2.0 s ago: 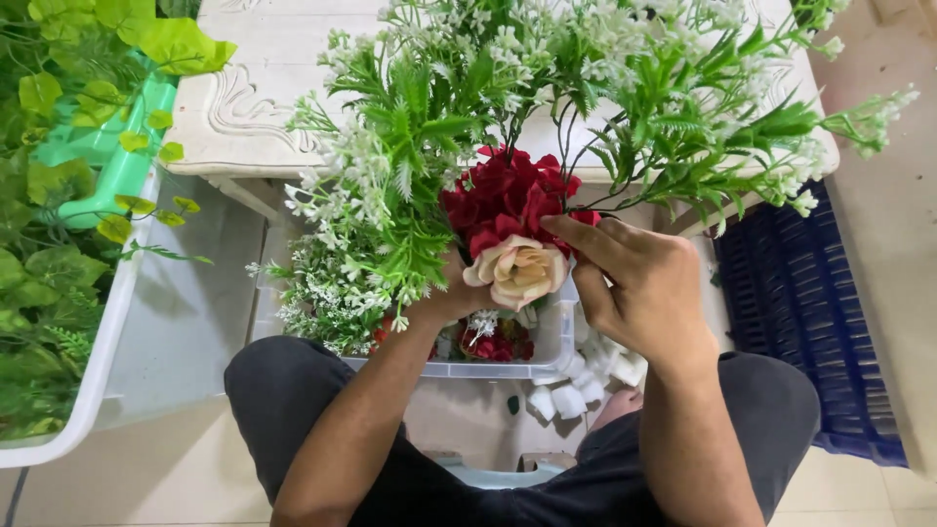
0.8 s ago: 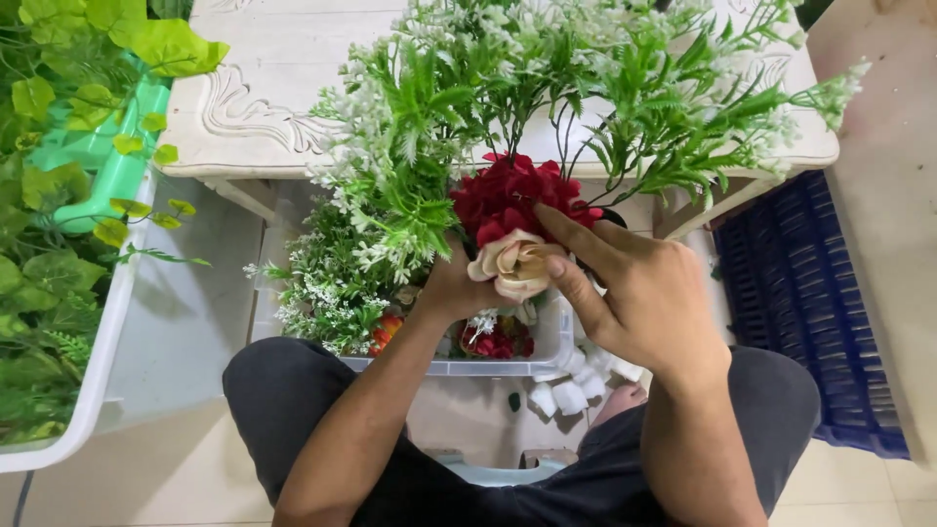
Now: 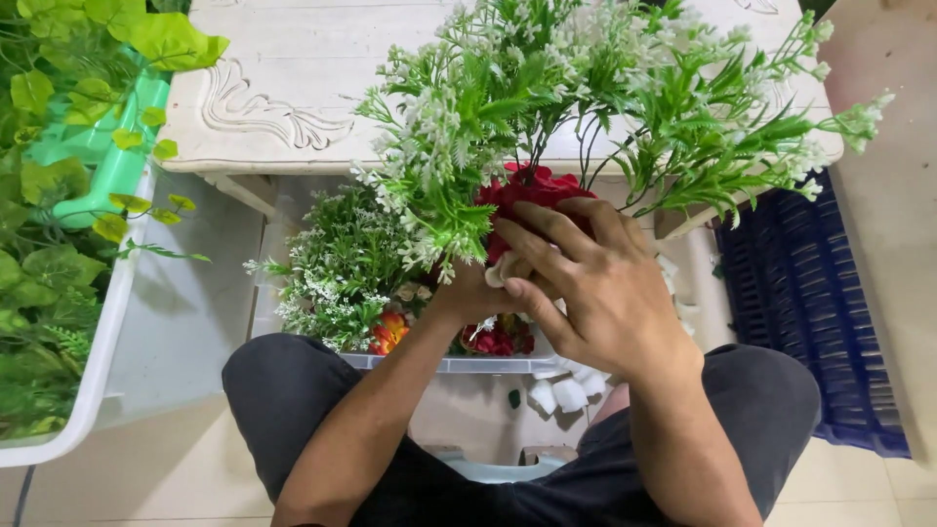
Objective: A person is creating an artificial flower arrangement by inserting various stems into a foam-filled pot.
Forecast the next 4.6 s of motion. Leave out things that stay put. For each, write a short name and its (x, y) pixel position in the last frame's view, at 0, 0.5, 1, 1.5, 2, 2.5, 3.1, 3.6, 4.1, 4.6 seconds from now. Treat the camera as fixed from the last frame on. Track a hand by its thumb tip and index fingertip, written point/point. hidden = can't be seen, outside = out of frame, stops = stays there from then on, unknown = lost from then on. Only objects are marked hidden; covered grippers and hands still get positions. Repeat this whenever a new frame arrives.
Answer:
artificial flower arrangement in black pot: (533, 181) (531, 178) (499, 166) (495, 162) (496, 152) (487, 148) (481, 151) (513, 162) stops
left hand: (535, 295)/(524, 214) (531, 298)/(524, 228) (515, 282)/(516, 221) (506, 283)/(510, 225) (516, 271)/(494, 222) (516, 264)/(492, 226) (513, 269)/(489, 240) (528, 286)/(515, 237) (526, 274)/(508, 232) (522, 288)/(473, 196)
right hand: (511, 279)/(505, 223) (524, 275)/(508, 219) (557, 259)/(551, 231) (580, 249)/(579, 229) (544, 239)/(555, 242) (538, 251)/(558, 255) (539, 257)/(555, 257) (548, 227)/(543, 227) (553, 240)/(536, 238) (555, 246)/(525, 242)

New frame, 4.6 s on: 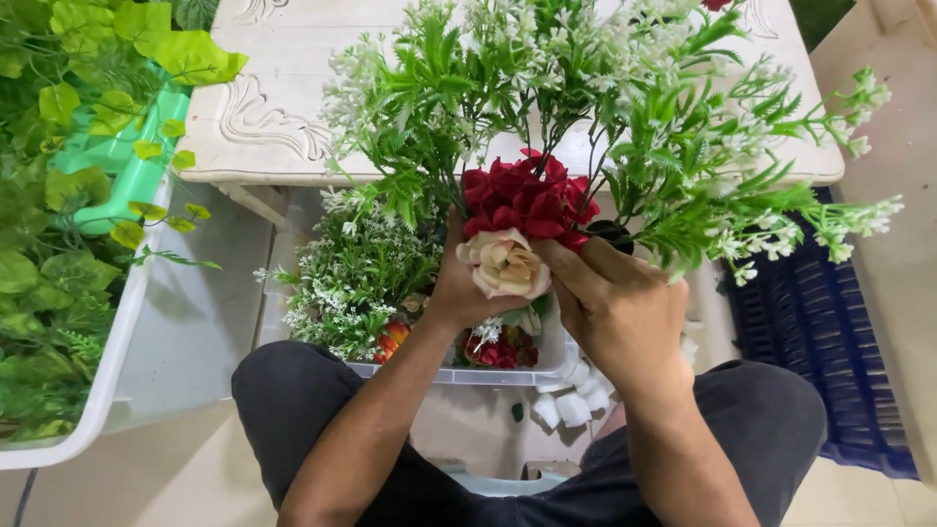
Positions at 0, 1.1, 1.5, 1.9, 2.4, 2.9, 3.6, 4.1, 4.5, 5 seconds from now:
artificial flower arrangement in black pot: (527, 179) (510, 168) (507, 169) (505, 169) (486, 172) (501, 178) (504, 178) stops
left hand: (530, 299)/(484, 208) (525, 286)/(507, 239) (521, 284)/(495, 226) (522, 285)/(485, 220) (505, 284)/(497, 230) (509, 295)/(485, 221) (507, 296)/(499, 241) (504, 296)/(488, 255) (507, 303)/(499, 208) (506, 299)/(500, 218)
right hand: (565, 256)/(536, 251) (557, 281)/(542, 269) (567, 275)/(559, 263) (571, 271)/(581, 237) (571, 269)/(569, 253) (586, 255)/(591, 228) (566, 297)/(571, 275) (576, 271)/(591, 252) (623, 251)/(631, 230) (591, 280)/(593, 251)

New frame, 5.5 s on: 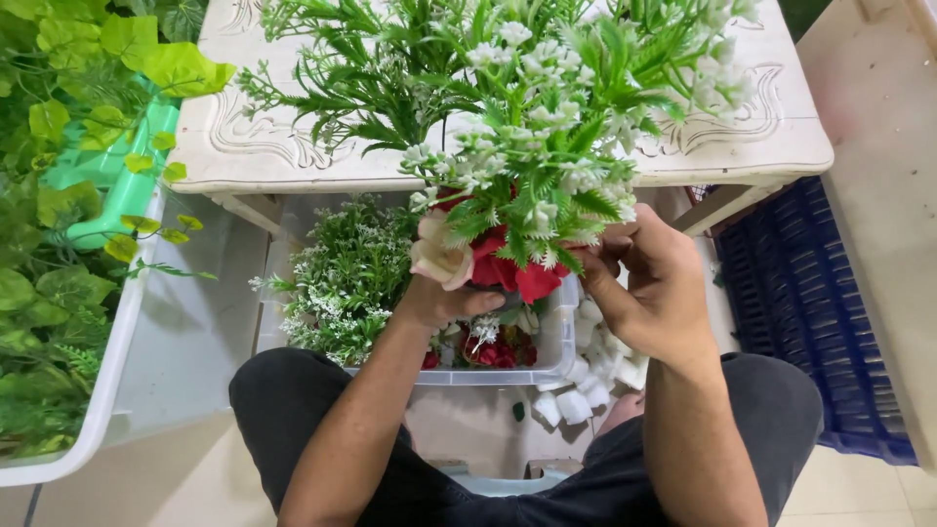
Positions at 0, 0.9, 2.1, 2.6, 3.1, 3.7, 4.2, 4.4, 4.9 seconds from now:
artificial flower arrangement in black pot: (501, 183) (498, 173) (551, 188) (521, 182) (514, 177) (517, 175) (503, 167) (502, 163) (488, 161)
left hand: (498, 301)/(481, 238) (513, 293)/(494, 240) (523, 301)/(526, 262) (528, 297)/(521, 241) (525, 291)/(507, 222) (529, 288)/(523, 235) (541, 284)/(521, 244) (536, 285)/(521, 255) (527, 283)/(512, 242)
right hand: (579, 261)/(586, 244) (633, 222)/(639, 214) (565, 222)/(547, 217) (564, 230)/(548, 239) (582, 233)/(548, 214) (568, 238)/(553, 224) (532, 256)/(533, 231) (533, 249)/(529, 238) (532, 243)/(526, 230)

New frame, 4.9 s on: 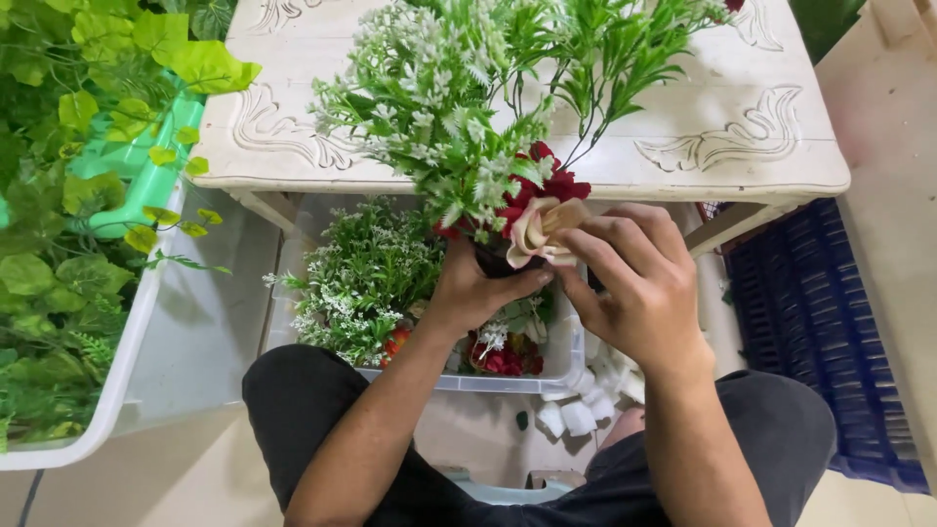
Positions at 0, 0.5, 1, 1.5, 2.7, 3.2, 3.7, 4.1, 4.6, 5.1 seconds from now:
artificial flower arrangement in black pot: (515, 161) (530, 155) (582, 171) (569, 169) (544, 181) (534, 184) stops
left hand: (548, 284)/(535, 243) (567, 259)/(545, 240) (561, 266)/(513, 193) (580, 242)/(574, 217) (578, 238)/(573, 241) (563, 235)/(561, 240) (563, 234)/(549, 243) (556, 233)/(544, 248) stops
right hand: (558, 245)/(553, 231) (561, 277)/(570, 217) (576, 274)/(591, 239) (553, 274)/(573, 247) (526, 276)/(584, 245) (524, 276)/(578, 248) (516, 280)/(573, 249) stops

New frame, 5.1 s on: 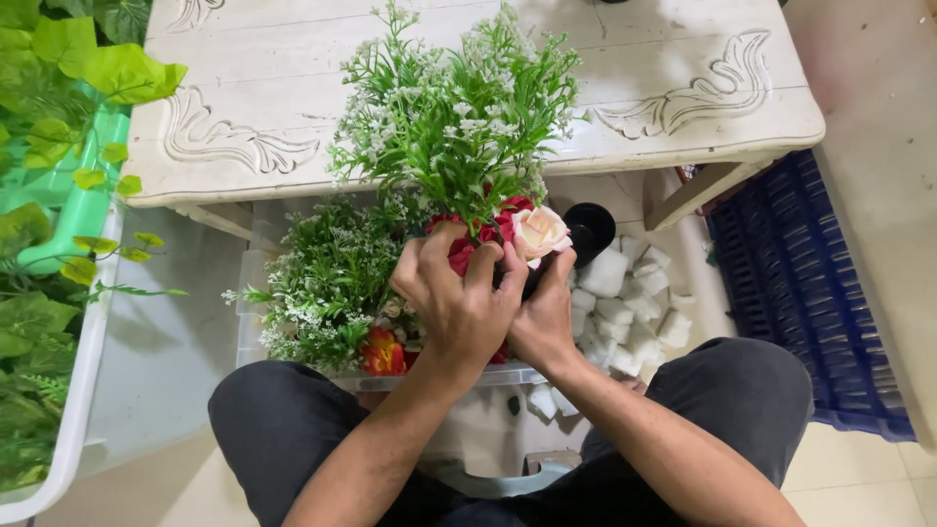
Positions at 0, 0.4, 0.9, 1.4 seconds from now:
artificial flower arrangement in black pot: (479, 181) (481, 180) (487, 175) (508, 162)
left hand: (506, 238)/(495, 257) (504, 243)/(494, 252) (524, 256)/(513, 262) (529, 269)/(525, 275)
right hand: (476, 282)/(537, 243) (476, 279)/(539, 236) (488, 277)/(549, 239) (502, 266)/(559, 219)

